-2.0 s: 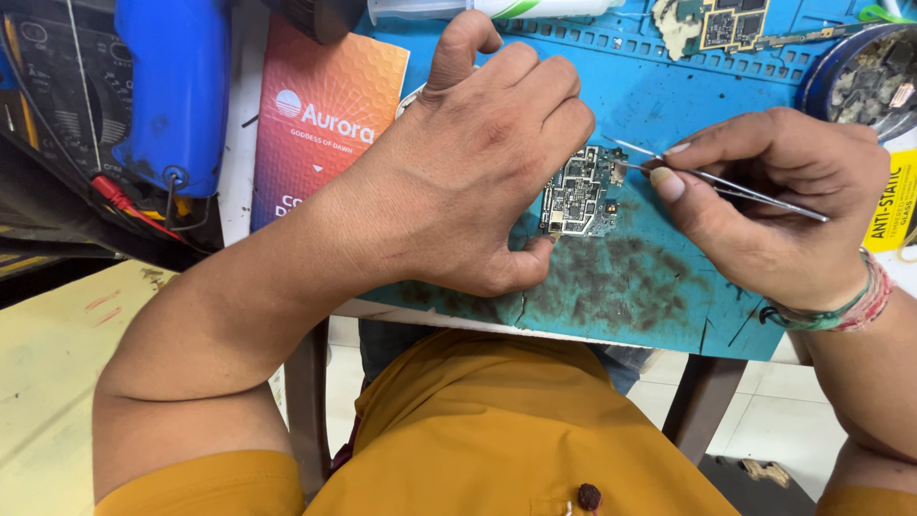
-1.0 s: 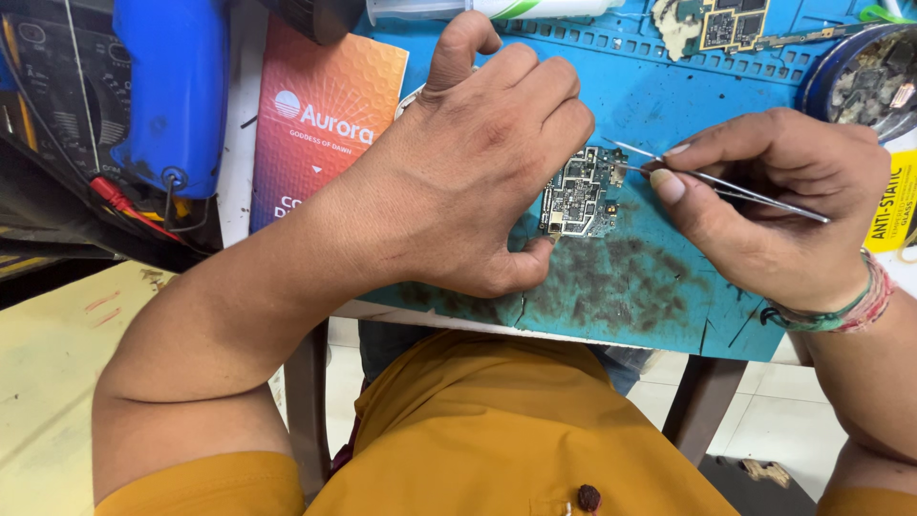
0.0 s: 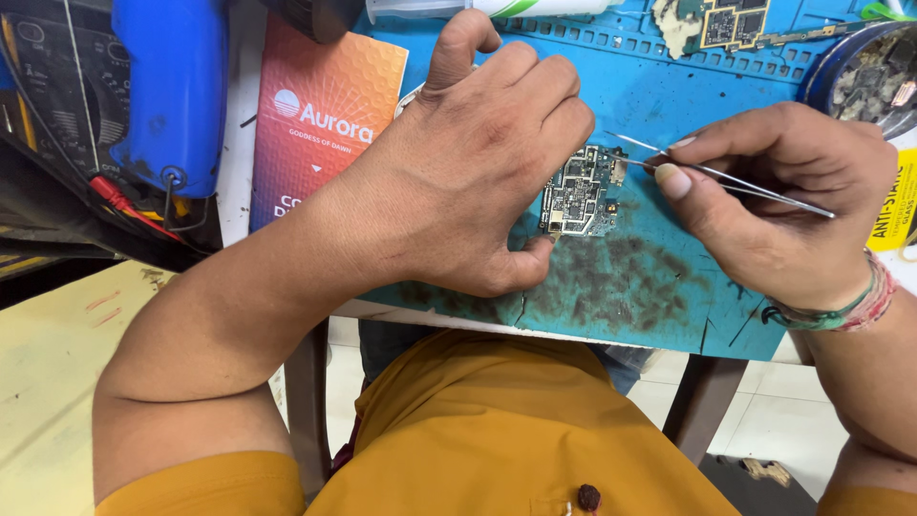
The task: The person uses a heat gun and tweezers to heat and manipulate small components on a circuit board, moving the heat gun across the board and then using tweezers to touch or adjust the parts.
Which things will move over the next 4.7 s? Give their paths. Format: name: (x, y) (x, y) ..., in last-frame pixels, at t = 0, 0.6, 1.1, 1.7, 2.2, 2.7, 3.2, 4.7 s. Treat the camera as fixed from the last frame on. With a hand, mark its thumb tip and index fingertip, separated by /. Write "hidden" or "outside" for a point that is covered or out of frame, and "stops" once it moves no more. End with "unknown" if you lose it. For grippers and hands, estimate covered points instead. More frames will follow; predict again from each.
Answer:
curved metal tweezers: (726, 181) (728, 173) (772, 150) (734, 162) (760, 161) (744, 164) (747, 155) (700, 205)
left hand: (546, 245)/(557, 142) (568, 194)/(596, 135) (561, 140)/(538, 131) (533, 125)/(587, 54) (565, 248)/(543, 161) (563, 245)/(540, 166) (576, 240)/(541, 161) (548, 245)/(568, 128)
right hand: (675, 173)/(690, 154) (694, 165)/(705, 152) (749, 129)/(747, 120) (683, 151)/(697, 124) (683, 154)/(700, 134) (681, 160)/(693, 144) (688, 147)/(705, 138) (650, 199)/(657, 179)

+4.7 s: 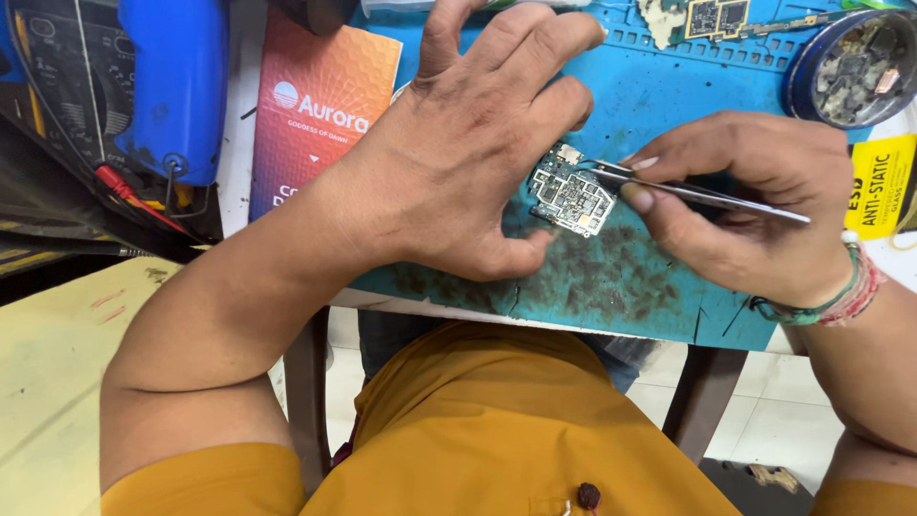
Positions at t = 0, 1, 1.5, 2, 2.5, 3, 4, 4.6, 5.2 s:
curved metal tweezers: (693, 193) (655, 195) (656, 195) (652, 196) (659, 194) stops
right hand: (645, 189)/(651, 168) (615, 198)/(611, 176) stops

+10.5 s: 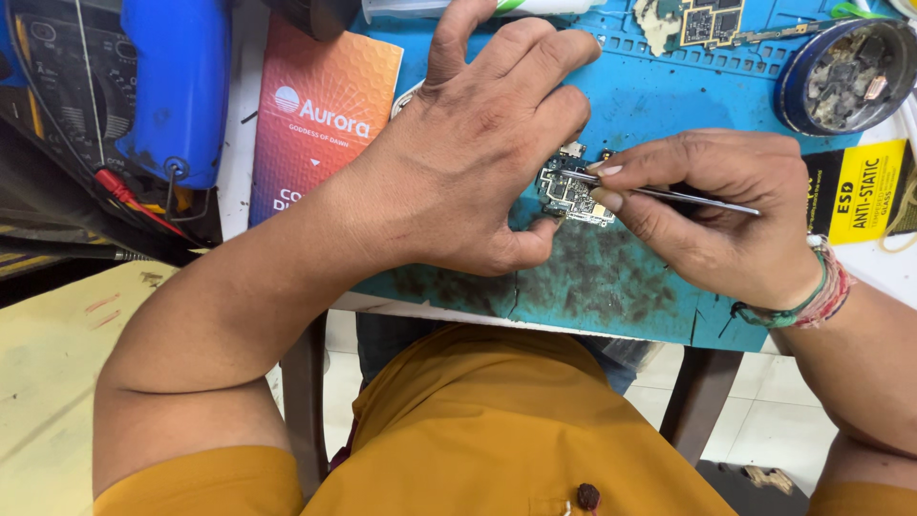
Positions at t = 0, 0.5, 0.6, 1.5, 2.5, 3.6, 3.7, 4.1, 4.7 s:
curved metal tweezers: (659, 193) (669, 195) (671, 194) (691, 174) (712, 181) (721, 166) (707, 164) (730, 159) (708, 158)
left hand: (540, 224)/(560, 127) (541, 225)/(558, 126) (541, 225)/(558, 126) (557, 186)/(552, 150) (543, 222)/(559, 138) (543, 216)/(555, 141) (543, 215)/(555, 143) (542, 215)/(554, 146) (578, 181)/(560, 145)
right hand: (621, 197)/(615, 176) (628, 195)/(621, 177) (630, 195)/(623, 177) (644, 176)/(661, 154) (657, 173)/(667, 158) (654, 167)/(666, 151) (654, 169)/(666, 151) (669, 155)/(683, 145) (670, 151)/(679, 141)

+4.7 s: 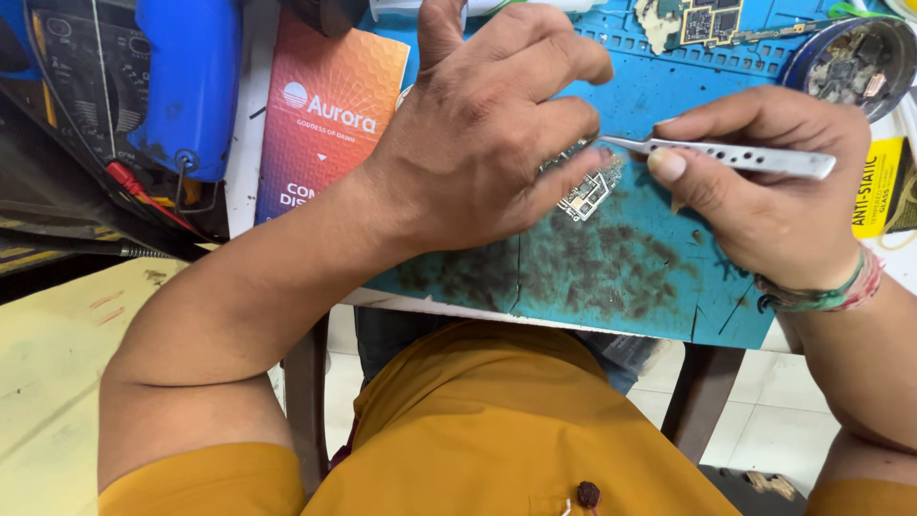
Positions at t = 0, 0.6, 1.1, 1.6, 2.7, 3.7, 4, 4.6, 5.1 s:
curved metal tweezers: (711, 153) (752, 117) (796, 133) (744, 134) (695, 161) (696, 159) (691, 161) (686, 185) (666, 219)
small phone circuit board: (582, 179) (578, 165) (571, 153) stops
left hand: (582, 176)/(564, 141) (575, 224)/(542, 114) (544, 211)/(572, 110) (537, 209)/(562, 117) (538, 207)/(567, 112) stops
right hand: (672, 147)/(681, 137) (713, 125)/(736, 99) (740, 113)/(756, 115) (681, 142)/(684, 126) (642, 160)/(646, 148) (640, 159)/(645, 146) (639, 161)/(643, 147) (626, 176)/(635, 172) (623, 204)/(620, 199)

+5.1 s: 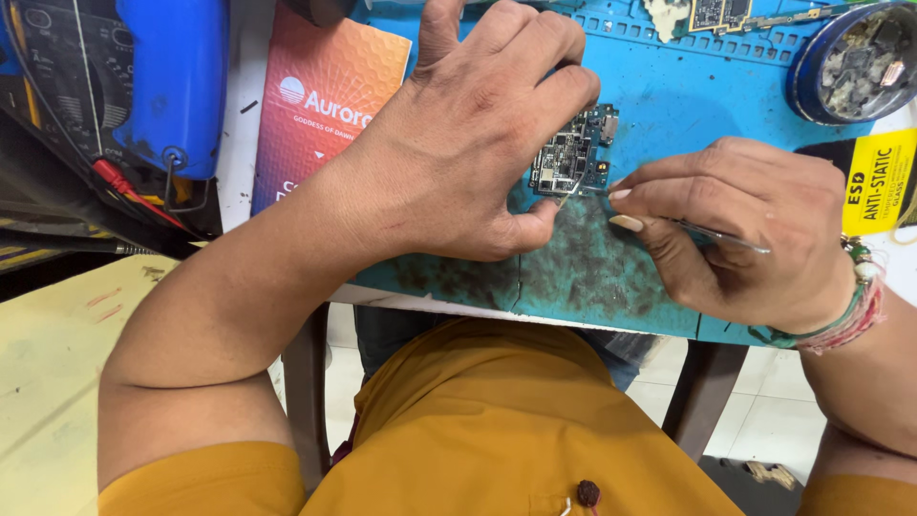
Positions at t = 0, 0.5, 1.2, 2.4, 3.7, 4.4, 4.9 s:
curved metal tweezers: (673, 221) (676, 216) (678, 210) (681, 211) (710, 184) (769, 104) (730, 110)
small phone circuit board: (570, 151) (570, 150) (572, 147) (555, 161) stops
left hand: (542, 202)/(571, 103) (541, 202)/(570, 103) (544, 203)/(567, 100) (540, 208)/(550, 115) (551, 214)/(574, 152) (564, 173)/(527, 136) (569, 173)/(537, 104)
right hand: (628, 204)/(626, 199) (626, 204)/(626, 198) (624, 205)/(629, 195) (624, 198)/(632, 191) (641, 191)/(659, 165) (742, 109)/(757, 69) (715, 89)/(731, 48)

